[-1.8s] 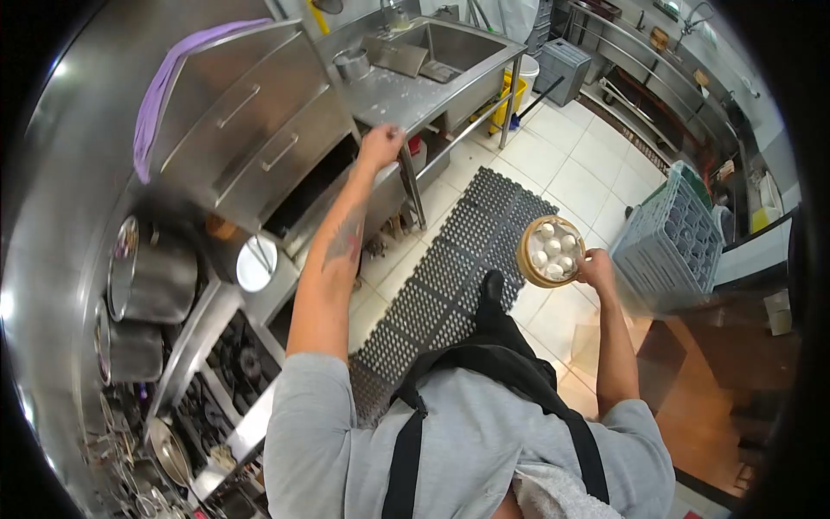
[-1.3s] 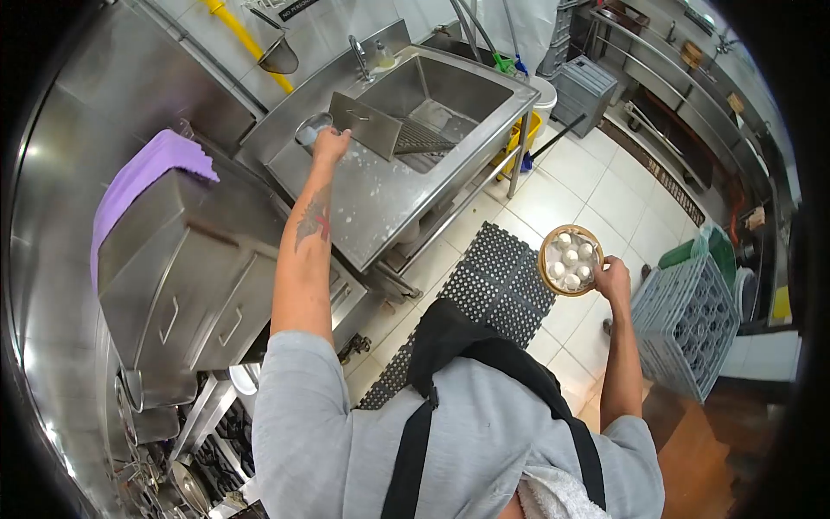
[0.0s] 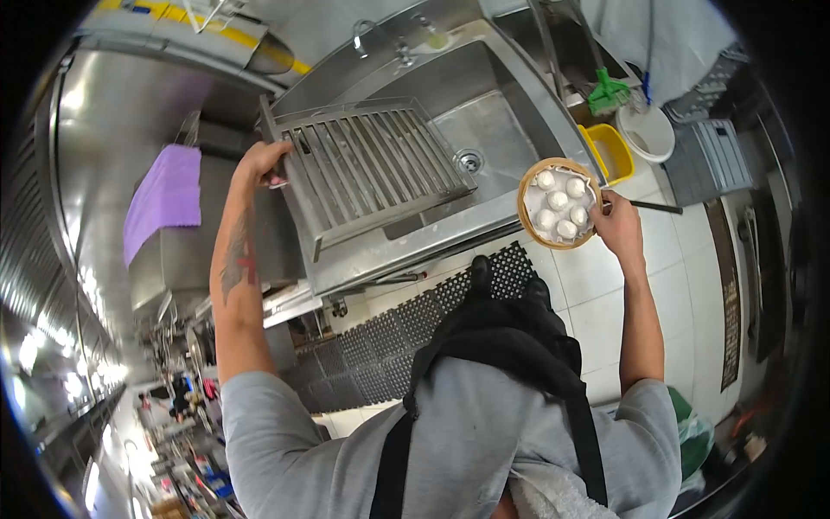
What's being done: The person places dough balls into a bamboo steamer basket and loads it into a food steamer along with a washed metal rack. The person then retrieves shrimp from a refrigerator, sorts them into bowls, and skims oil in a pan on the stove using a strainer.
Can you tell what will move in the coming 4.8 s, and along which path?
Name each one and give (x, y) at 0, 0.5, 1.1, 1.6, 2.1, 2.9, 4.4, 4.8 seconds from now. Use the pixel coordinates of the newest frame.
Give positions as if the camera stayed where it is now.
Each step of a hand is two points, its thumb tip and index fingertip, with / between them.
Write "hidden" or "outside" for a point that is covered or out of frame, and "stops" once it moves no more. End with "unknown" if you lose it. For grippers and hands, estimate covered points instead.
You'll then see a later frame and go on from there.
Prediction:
bamboo steamer basket with dough balls: (559, 204) (524, 205) (391, 182) (331, 188) (311, 202) stops
slatted metal steamer drawer rack: (363, 169) (344, 251) (350, 293) (322, 354) (291, 264) (402, 125) (423, 124) (420, 131)
left hand: (292, 147)/(287, 161) (280, 291)/(289, 299) (310, 346)/(317, 351) (243, 397)/(240, 401) (183, 251)/(168, 249) (348, 105)/(333, 116) (373, 92)/(365, 104) (367, 98)/(366, 108)
right hand: (594, 208)/(600, 197) (554, 204)/(558, 194) (399, 177)/(414, 177) (330, 172)/(338, 170) (401, 71)/(402, 58) (371, 84)/(369, 88) (447, 164)/(450, 168) (382, 112)/(383, 119)

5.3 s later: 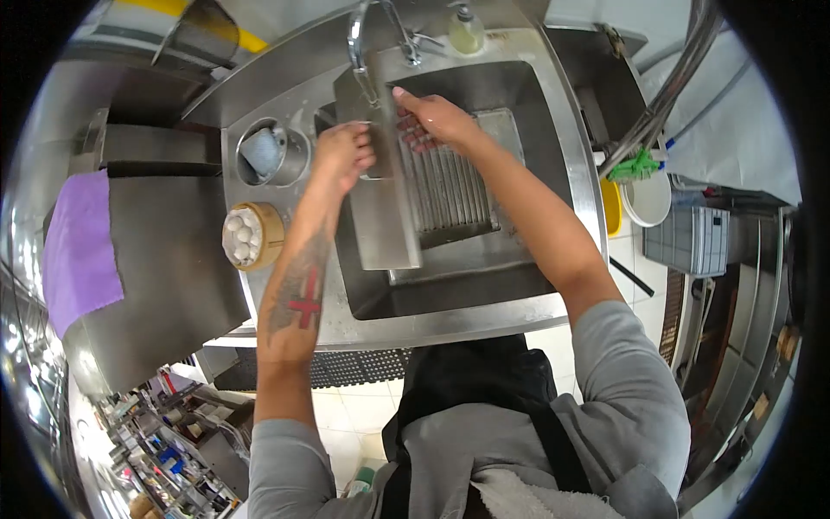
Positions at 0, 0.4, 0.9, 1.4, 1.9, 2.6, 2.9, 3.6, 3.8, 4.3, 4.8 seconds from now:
slatted metal steamer drawer rack: (418, 184) (448, 160) (395, 191) (420, 216) (401, 208) (395, 259) (287, 431) (251, 423) (240, 404) (238, 382) (238, 384)
chrome faucet lever: (427, 42) (427, 42) (427, 42) (427, 42) (417, 39) hidden hidden (401, 62) stops
left hand: (360, 128)/(365, 127) (378, 74)/(353, 80) (362, 164)/(353, 136) (394, 251)/(376, 245) (349, 224)/(342, 226) (395, 317)/(370, 290) outside/(246, 518) (267, 468)/(269, 467) (251, 448)/(254, 447) (249, 428)/(250, 424) (249, 427)/(252, 426)
right hand: (397, 111)/(400, 121) (449, 81)/(442, 92) (346, 100)/(364, 111) (439, 86)/(453, 82) (430, 27)/(428, 28) (485, 296)/(463, 287) (393, 416)/(379, 397) (276, 428)/(271, 411) (258, 408)/(255, 393) (255, 390)/(256, 375) (254, 388)/(258, 374)

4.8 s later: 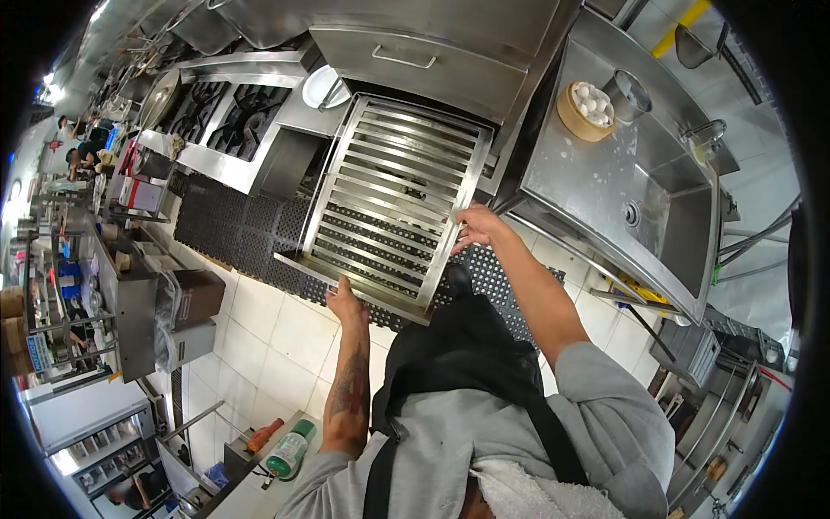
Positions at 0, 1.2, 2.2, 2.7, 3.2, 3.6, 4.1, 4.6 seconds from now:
bamboo steamer basket with dough balls: (586, 110) (589, 130) (414, 108) hidden hidden hidden hidden hidden
slatted metal steamer drawer rack: (394, 202) (402, 163) (403, 139) (412, 114) stops
black valve knob: hidden hidden hidden (398, 168) (413, 190) (412, 189) (412, 189) hidden
left hand: (344, 274)/(342, 277) (336, 197)/(354, 210) (384, 160)/(397, 165) (387, 173)/(390, 179) (406, 189)/(401, 193) (399, 186)/(401, 197) (384, 201)/(394, 217) (262, 376)/(277, 384)
right hand: (453, 218)/(453, 209) (617, 141)/(619, 142) (493, 154)/(507, 150) (569, 323)/(577, 327) (567, 319)/(567, 322) (557, 303)/(558, 310) (555, 295)/(559, 299) (345, 230)/(349, 203)

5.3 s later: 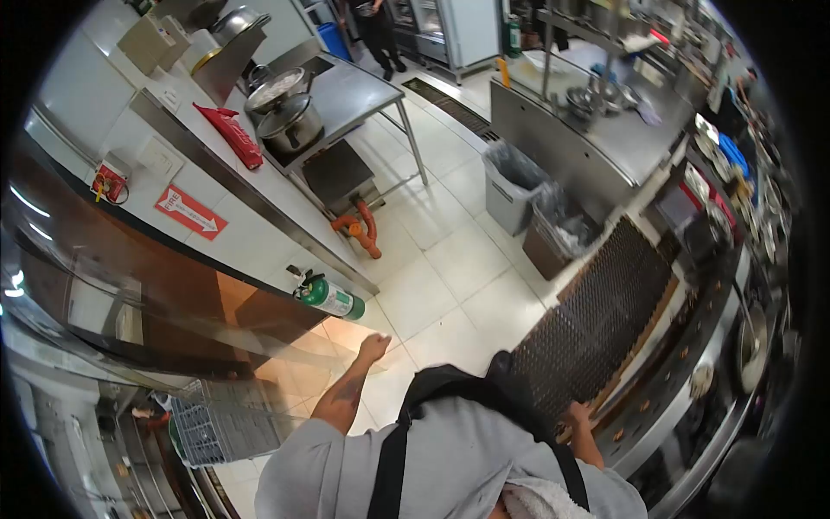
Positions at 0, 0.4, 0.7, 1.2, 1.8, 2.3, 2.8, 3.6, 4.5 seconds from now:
white plastic dumpling tray: (545, 62) (545, 62) (545, 62) (545, 62) (556, 58) (554, 48) (554, 48) (556, 46) (502, 34)
small white paper sheet: hidden hidden hidden hidden (586, 52) (603, 73) (560, 47) (549, 40) (503, 31)
left hand: (391, 334)/(383, 343) (394, 330)/(383, 340) (386, 195)/(382, 199) (404, 71)/(402, 75) (457, 54)/(454, 58) (534, 47)/(533, 50) (546, 46)/(549, 44) (552, 48)/(556, 43) (492, 25)/(493, 32)
right hand: (570, 405)/(573, 399) (537, 190)/(532, 171) (528, 156)/(527, 146) (486, 64)/(487, 61) (571, 57)/(577, 60) (603, 76)/(611, 79) (564, 53)/(569, 55) (572, 50)/(579, 54) (509, 27)/(512, 34)

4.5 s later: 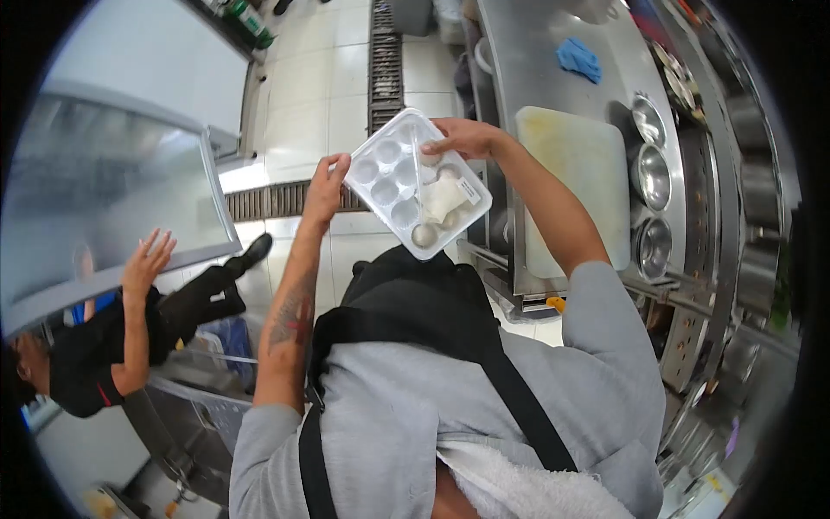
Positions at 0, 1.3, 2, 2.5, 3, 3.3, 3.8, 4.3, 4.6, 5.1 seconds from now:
white plastic dumpling tray: (418, 183) (275, 472) (157, 375) (118, 349) (78, 290) (67, 259) (41, 228) (38, 224) (31, 226) hidden
small white paper sheet: (444, 199) (253, 475) (138, 376) (105, 343) (75, 289) (64, 260) (40, 227) (36, 225) (29, 225) hidden
gray refrigerator door: hidden hidden hidden (60, 237) (60, 237) (60, 237) (60, 237) (26, 221) (18, 243) (22, 262)
left hand: (344, 157)/(348, 161) (297, 494)/(296, 482) (172, 398)/(175, 385) (126, 373)/(129, 362) (72, 292)/(79, 289) (58, 255)/(66, 254) (22, 232)/(25, 230) unknown
right hand: (423, 148)/(412, 134) (257, 384)/(254, 376) (166, 368)/(165, 365) (120, 323)/(122, 318) (74, 281)/(80, 272) (67, 247)/(70, 250) (41, 218)/(45, 222) (37, 216)/(40, 219) (31, 215)/(33, 218) (17, 221)/(18, 221)

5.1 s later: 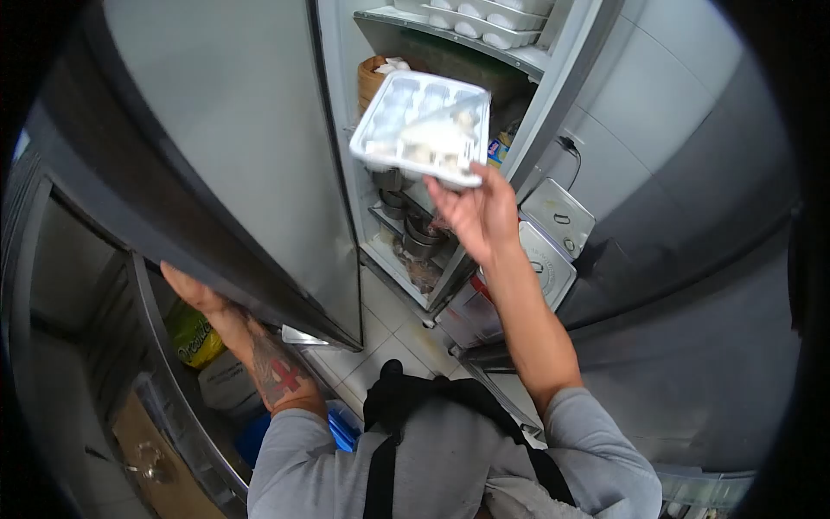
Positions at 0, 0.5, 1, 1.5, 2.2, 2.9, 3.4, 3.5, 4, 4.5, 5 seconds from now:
white plastic dumpling tray: (423, 127) (457, 62) outside outside hidden hidden hidden hidden hidden hidden hidden
gray refrigerator door: (214, 169) (209, 117) (197, 90) (223, 75) (476, 172) hidden hidden hidden hidden hidden hidden
gray refrigerator door: (713, 324) (713, 324) (713, 324) (713, 324) (713, 324) (689, 441) (678, 447) (621, 459) (501, 463) (447, 430) (447, 430)
left hand: (203, 254)/(188, 232) (230, 261)/(192, 247) (217, 258)/(182, 238) (243, 242)/(196, 233) (303, 258)/(352, 208) (703, 483)/(712, 470) unknown
right hand: (475, 164)/(452, 155) (494, 72)/(485, 68) (483, 9)/(444, 8) outside (524, 416)/(528, 408) (611, 473)/(618, 466) outside/(579, 515) (579, 518)/(587, 510) (542, 506)/(548, 492) (555, 436)/(549, 434) (564, 359)/(560, 357)

